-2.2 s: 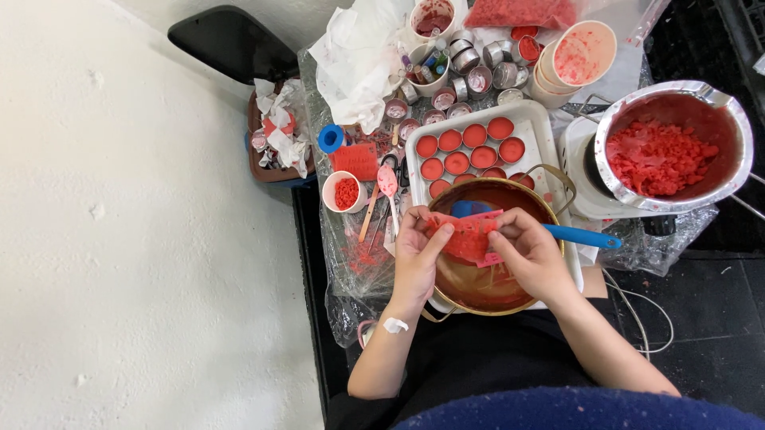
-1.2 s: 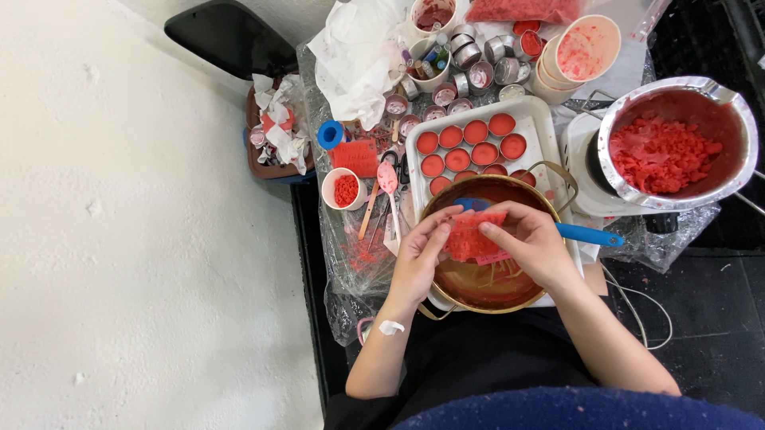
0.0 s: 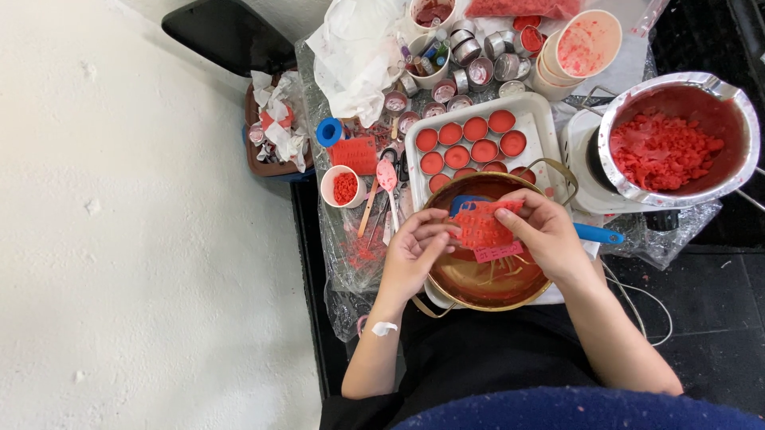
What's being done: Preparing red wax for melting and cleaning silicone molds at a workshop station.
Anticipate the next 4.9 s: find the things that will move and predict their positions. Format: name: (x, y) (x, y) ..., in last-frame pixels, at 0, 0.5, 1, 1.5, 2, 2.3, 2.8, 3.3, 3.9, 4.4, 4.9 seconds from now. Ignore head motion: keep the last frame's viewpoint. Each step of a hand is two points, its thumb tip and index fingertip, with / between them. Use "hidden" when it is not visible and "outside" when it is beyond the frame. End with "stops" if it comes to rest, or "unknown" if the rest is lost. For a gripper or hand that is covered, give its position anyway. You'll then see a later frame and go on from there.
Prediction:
red patterned wax sheet: (485, 225) (491, 223) (492, 223) (494, 226) (506, 223) (522, 227) (519, 216) (471, 223) (354, 232) (357, 244) (350, 243)
left hand: (443, 235)/(444, 214) (450, 241)/(444, 214) (450, 240)/(443, 214) (453, 244)/(444, 218) (460, 198)/(458, 187) (625, 130)/(638, 106) (490, 179)/(492, 156) (447, 221)/(451, 208) (340, 231)/(338, 213) (341, 243)/(338, 228) (384, 261)/(362, 232)
right hand: (502, 214)/(497, 207) (506, 216)/(503, 206) (500, 224)/(502, 206) (484, 243)/(498, 208) (500, 234)/(501, 205) (501, 237)/(499, 197) (517, 218)/(502, 190) (496, 223)/(492, 197) (387, 225)/(380, 206) (381, 238)/(375, 225) (378, 210)/(375, 200)

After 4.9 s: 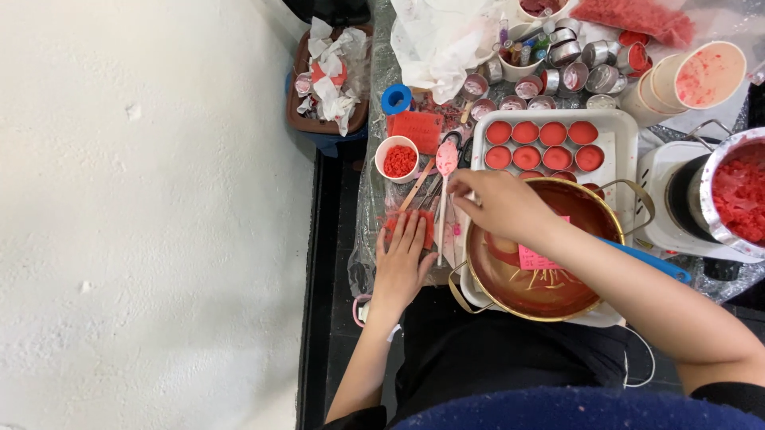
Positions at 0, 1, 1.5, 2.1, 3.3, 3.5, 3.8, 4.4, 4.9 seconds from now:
red patterned wax sheet: (409, 228) (428, 238) stops
pink silicone mold: (541, 251) (554, 235) (566, 256) (571, 258) (549, 248) (549, 248) (552, 244) (558, 244) (555, 258)
left hand: (436, 254)/(420, 220) (546, 250)/(549, 226) (582, 257)/(587, 227) (586, 254)/(593, 233) (536, 231)/(539, 228) (532, 232)/(539, 227) (545, 241)/(549, 236) (559, 254)/(550, 244) (564, 255)/(558, 244)
right hand: (457, 201)/(454, 190) (578, 240)/(579, 216) (586, 252)/(588, 229) (590, 260)/(599, 235) (581, 251)/(589, 234) (584, 250)/(585, 234) (561, 256)/(561, 233) (566, 255)/(564, 240) (567, 250)/(563, 245)

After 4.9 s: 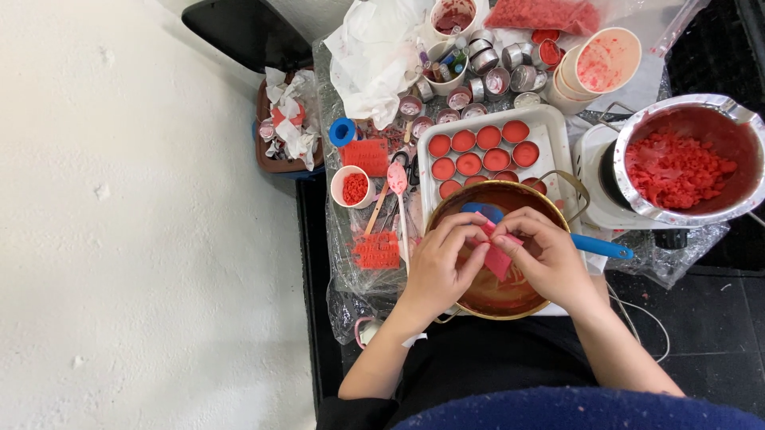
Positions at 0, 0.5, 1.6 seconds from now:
pink silicone mold: (496, 250) (494, 250) (708, 180)
left hand: (488, 247)/(481, 238) (485, 247)/(486, 241) (347, 196)/(344, 193)
right hand: (497, 241)/(494, 236) (500, 238)/(495, 238) (748, 184)/(732, 180)

